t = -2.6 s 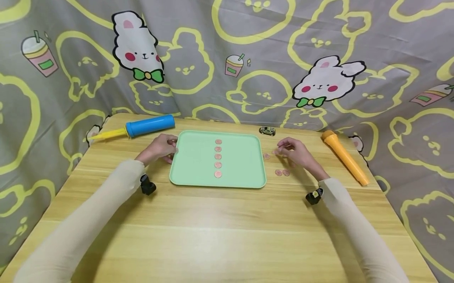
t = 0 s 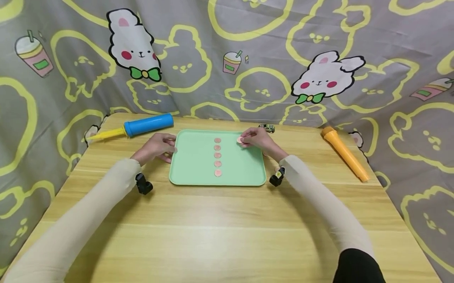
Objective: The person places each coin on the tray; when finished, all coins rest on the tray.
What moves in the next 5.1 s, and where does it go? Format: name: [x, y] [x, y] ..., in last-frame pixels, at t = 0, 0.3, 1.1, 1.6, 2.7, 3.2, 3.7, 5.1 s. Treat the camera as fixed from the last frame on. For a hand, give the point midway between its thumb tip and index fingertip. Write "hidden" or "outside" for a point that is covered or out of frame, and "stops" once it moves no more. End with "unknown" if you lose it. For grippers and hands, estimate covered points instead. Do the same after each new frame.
copper coin: [240, 140] [232, 141] [226, 141] stops
right hand: [241, 139] [233, 139] [228, 140] [229, 141] [236, 136] [252, 136] [267, 138] [266, 154]

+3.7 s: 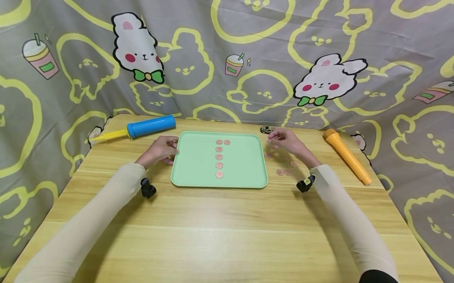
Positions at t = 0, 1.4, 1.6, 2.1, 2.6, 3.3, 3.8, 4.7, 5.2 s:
copper coin: [269, 156] [269, 157] [269, 156] [270, 147] [255, 147] [232, 151] [227, 150] stops
right hand: [269, 140] [268, 156] [269, 155] [270, 144] [256, 146] [234, 150] [230, 150] [229, 150] [238, 142]

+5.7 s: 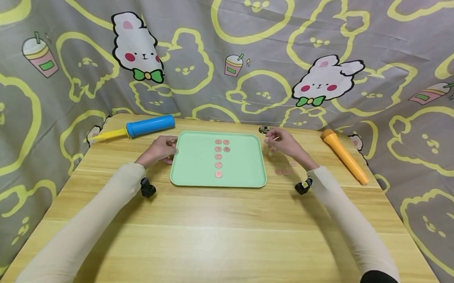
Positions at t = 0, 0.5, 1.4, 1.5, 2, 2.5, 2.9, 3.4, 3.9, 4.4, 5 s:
copper coin: [291, 164] [291, 164] [292, 164] [292, 164] [294, 164] [281, 151] [261, 147] [236, 151] [227, 156] stops
right hand: [267, 139] [284, 147] [293, 164] [294, 164] [296, 164] [280, 152] [259, 147] [236, 151] [230, 155] stops

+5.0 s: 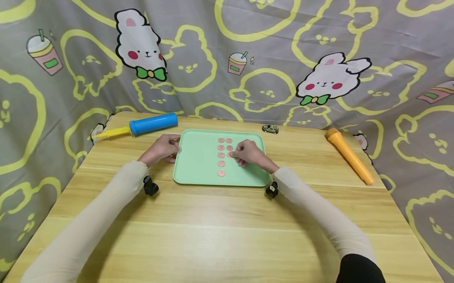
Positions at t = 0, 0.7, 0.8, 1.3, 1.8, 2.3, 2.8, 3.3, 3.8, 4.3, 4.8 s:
copper coin: [289, 171] [289, 171] [289, 171] [289, 171] [289, 170] [290, 160] [267, 156] [242, 163] [236, 164] stops
right hand: [233, 156] [259, 146] [265, 147] [282, 157] [289, 169] [291, 159] [267, 156] [244, 161] [238, 164] stops

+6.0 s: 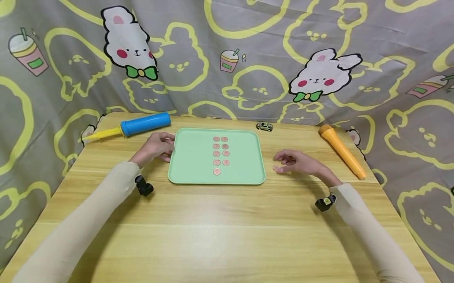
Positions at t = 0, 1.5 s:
copper coin: [277, 168] [232, 172]
right hand: [277, 165] [231, 172]

